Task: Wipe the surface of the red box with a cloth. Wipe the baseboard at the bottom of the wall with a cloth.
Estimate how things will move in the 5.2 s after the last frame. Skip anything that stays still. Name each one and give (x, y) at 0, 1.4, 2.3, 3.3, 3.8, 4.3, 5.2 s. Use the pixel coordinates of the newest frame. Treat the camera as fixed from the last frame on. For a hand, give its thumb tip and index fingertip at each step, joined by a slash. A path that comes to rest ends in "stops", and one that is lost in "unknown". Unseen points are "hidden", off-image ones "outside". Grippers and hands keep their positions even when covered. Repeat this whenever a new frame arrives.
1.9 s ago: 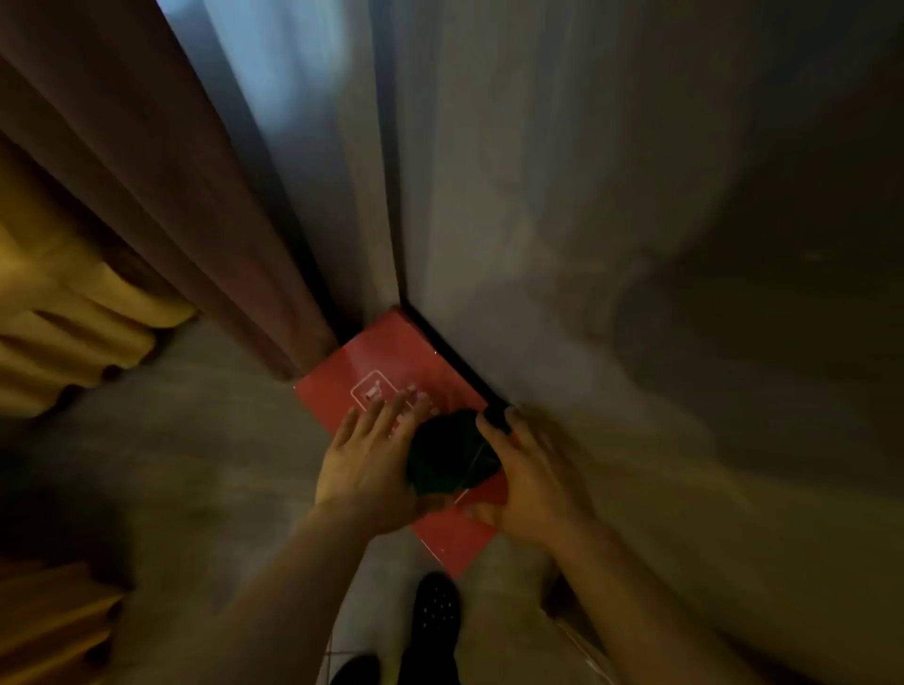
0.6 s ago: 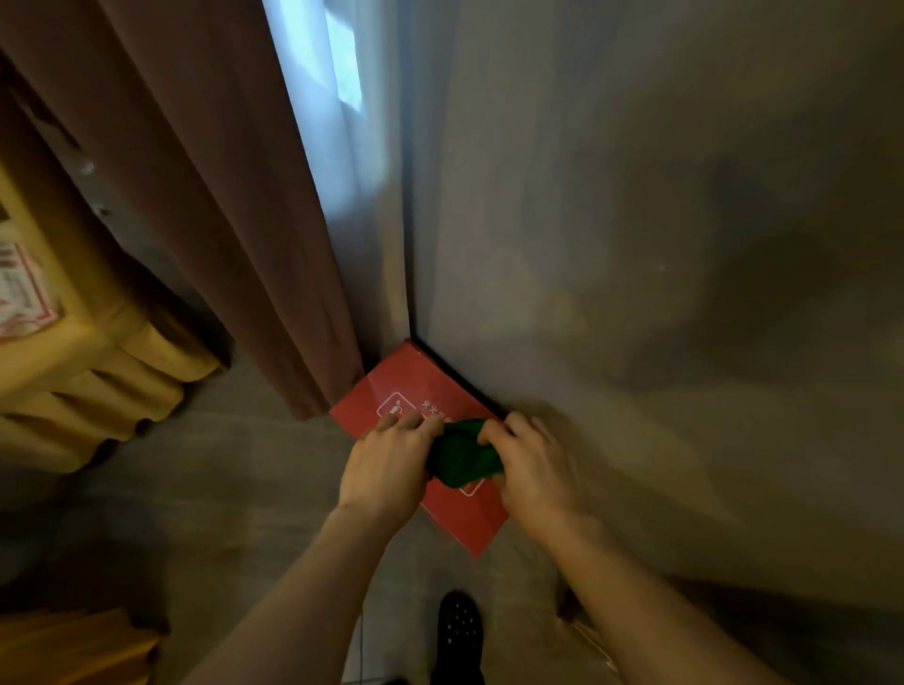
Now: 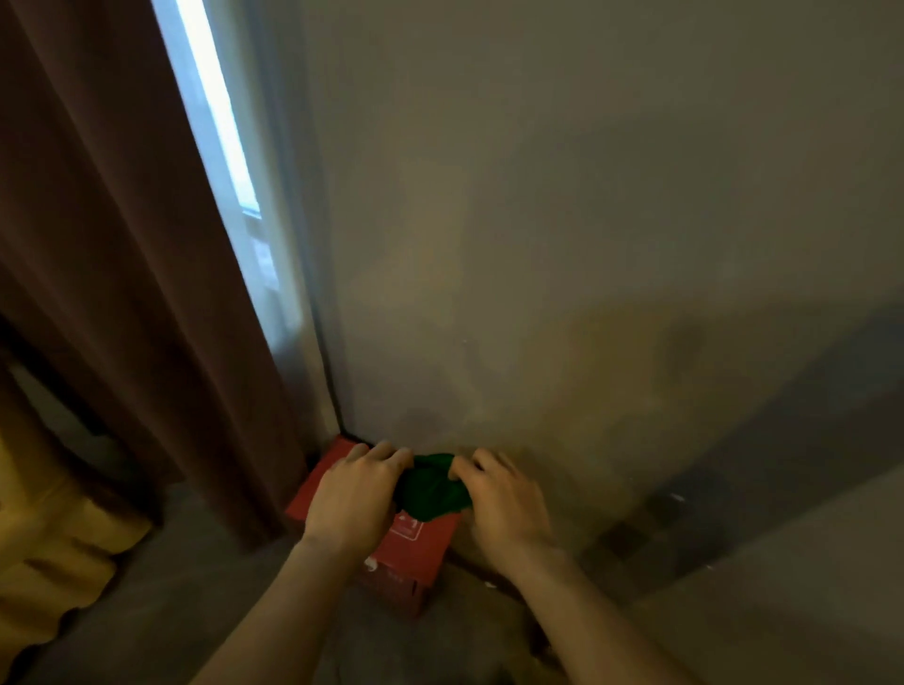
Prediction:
dark green cloth: (429, 486) (616, 601) (514, 644) (484, 622) (481, 615) (487, 610) (478, 585)
left hand: (399, 492)/(414, 459) (578, 587)/(598, 559) (499, 637)/(509, 617) (470, 619)/(480, 604) (475, 615)/(479, 608) (485, 631)/(468, 584) (484, 632)/(462, 585)
right hand: (468, 497)/(450, 471) (647, 641)/(636, 598) (529, 665)/(525, 634) (492, 636)/(492, 616) (486, 632)/(486, 597) (487, 626)/(486, 600) (477, 600)/(476, 592)

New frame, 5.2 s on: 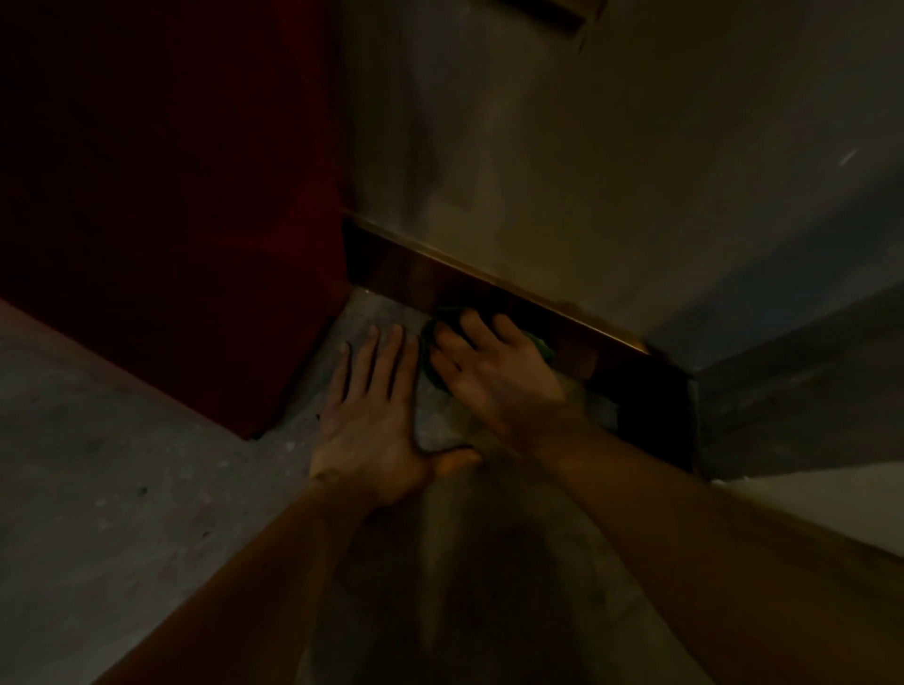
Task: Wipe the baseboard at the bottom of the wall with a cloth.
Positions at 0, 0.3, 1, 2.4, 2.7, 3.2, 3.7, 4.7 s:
dark green cloth: (459, 332) (459, 328) (570, 400) (604, 519) (650, 587) outside outside (816, 683)
left hand: (480, 449)/(410, 340) (479, 450)/(413, 340) (513, 462)/(451, 333) (563, 537)/(603, 484) (616, 603)/(666, 543) outside/(836, 631) outside outside/(737, 577)
right hand: (456, 368)/(452, 354) (468, 364)/(473, 362) (584, 422)/(579, 408) (607, 557)/(631, 493) (684, 612)/(687, 533) outside/(872, 646) outside outside/(810, 649)

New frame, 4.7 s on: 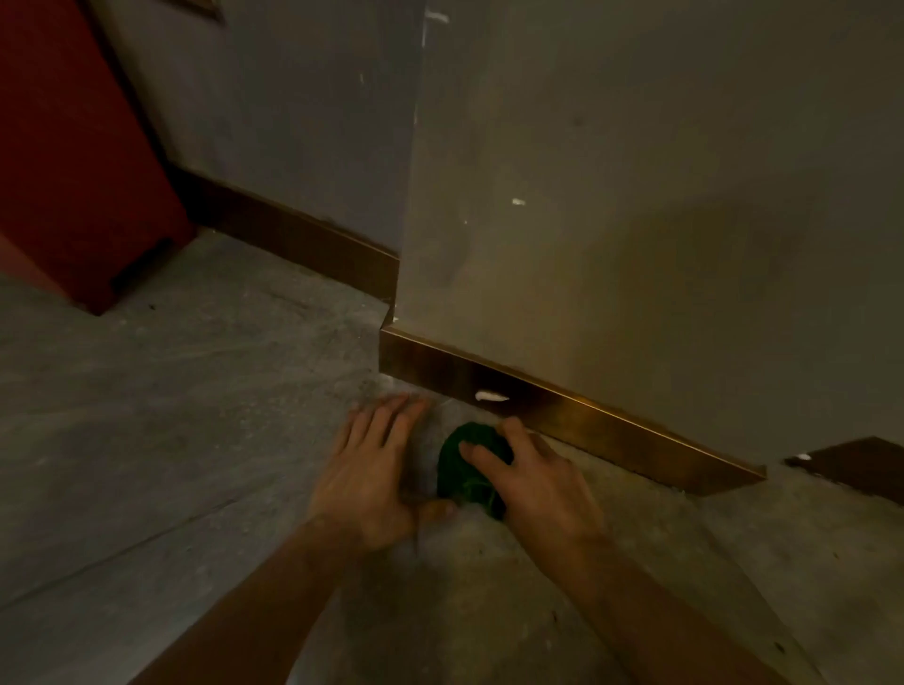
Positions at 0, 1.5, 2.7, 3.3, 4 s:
dark green cloth: (468, 465) (475, 453) (528, 486) (544, 524) (581, 468)
left hand: (459, 506)/(425, 397) (475, 497)/(419, 401) (475, 497)/(417, 399) (509, 542)/(495, 419) (556, 496)/(568, 436)
right hand: (475, 509)/(462, 438) (501, 428)/(503, 424) (557, 473)/(550, 453) (544, 507)/(546, 474) (546, 465)/(602, 433)

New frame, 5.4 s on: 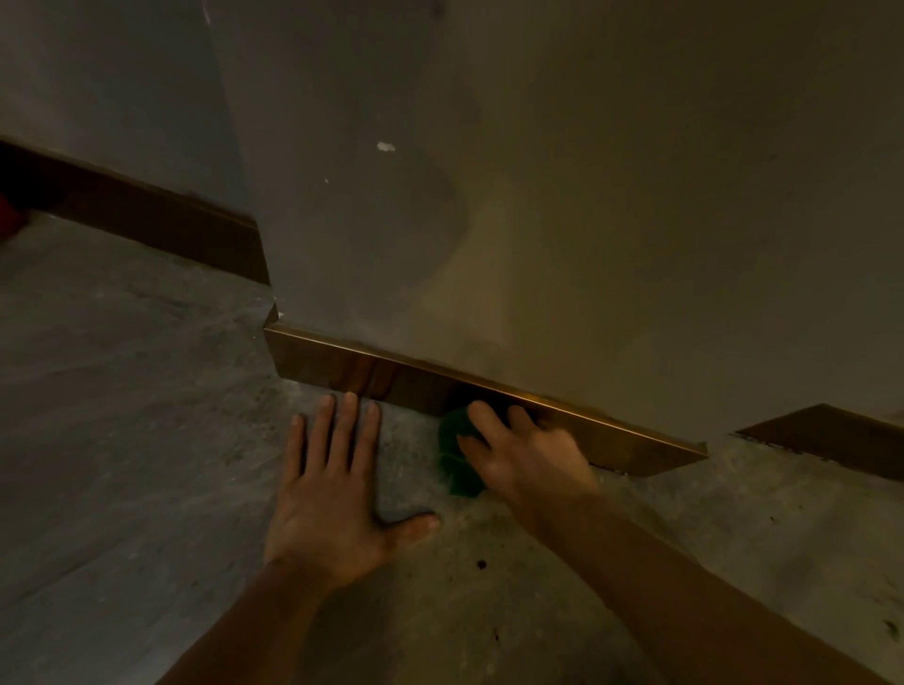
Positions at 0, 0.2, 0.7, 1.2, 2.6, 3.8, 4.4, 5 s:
dark green cloth: (462, 449) (496, 453) (542, 487) (531, 552) (866, 483) (794, 482) (768, 477) (725, 450)
left hand: (436, 517)/(373, 406) (437, 518)/(375, 405) (436, 516)/(375, 401) (518, 574)/(540, 487) (842, 467)/(868, 401) (775, 482)/(780, 441) (789, 525)/(717, 420) (774, 519)/(686, 425)
right hand: (510, 474)/(485, 449) (546, 488)/(523, 465) (570, 517)/(556, 465) (527, 561)/(551, 487) outside/(896, 385) (780, 527)/(792, 431) (783, 506)/(792, 439) (731, 440)/(714, 426)

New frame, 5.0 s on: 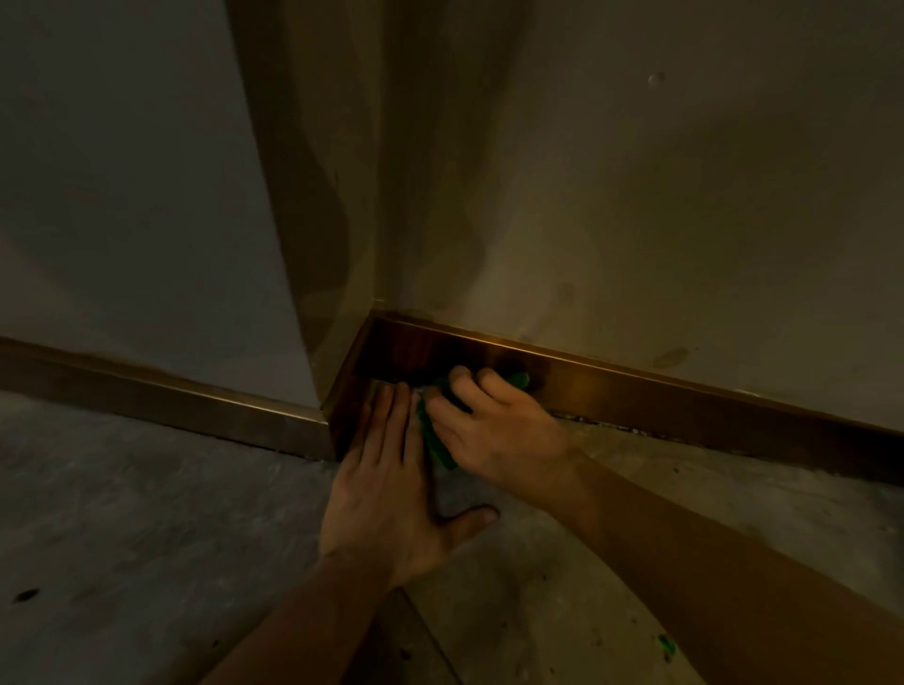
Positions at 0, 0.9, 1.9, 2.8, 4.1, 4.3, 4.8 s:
dark green cloth: (449, 422) (485, 417) (508, 455) (503, 503) (462, 493) (439, 486) (370, 514)
left hand: (498, 507)/(417, 394) (496, 509)/(417, 392) (497, 511)/(419, 392) (486, 522)/(510, 449) (449, 500)/(447, 430) (427, 491)/(431, 422) (343, 523)/(348, 420)
right hand: (450, 408)/(444, 392) (511, 423)/(499, 398) (544, 502)/(532, 437) (512, 530)/(531, 463) (506, 519)/(469, 439) (493, 513)/(449, 432) (436, 539)/(368, 441)

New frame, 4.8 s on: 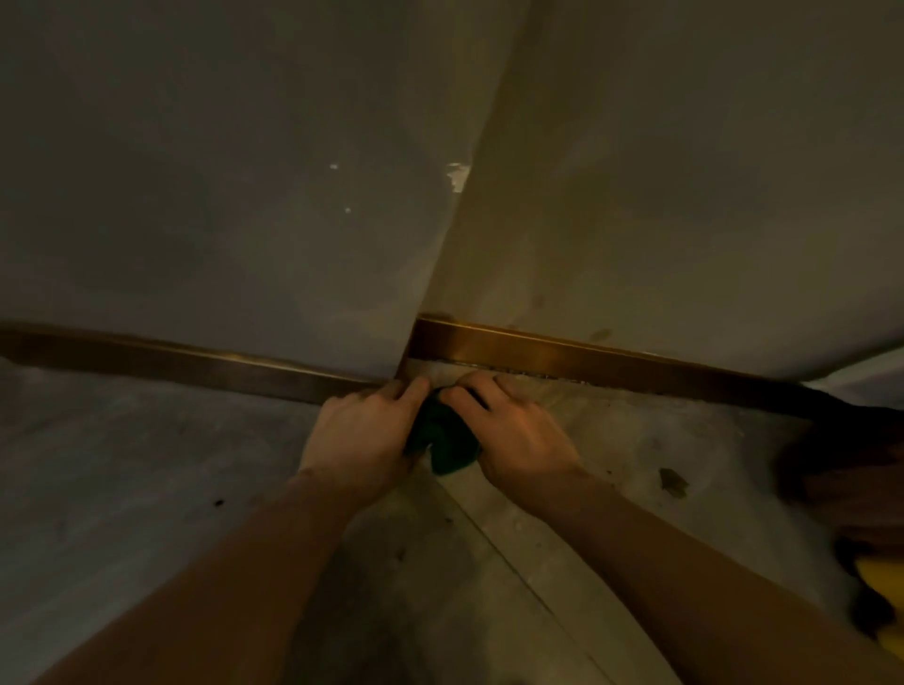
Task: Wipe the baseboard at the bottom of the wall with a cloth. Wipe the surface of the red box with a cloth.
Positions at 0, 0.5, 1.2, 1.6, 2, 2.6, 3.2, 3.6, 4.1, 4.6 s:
dark green cloth: (445, 431) (284, 532) hidden hidden hidden hidden hidden hidden hidden hidden
left hand: (431, 437)/(427, 384) (257, 547)/(258, 461) unknown
right hand: (479, 441)/(442, 394) (344, 575)/(277, 458) unknown

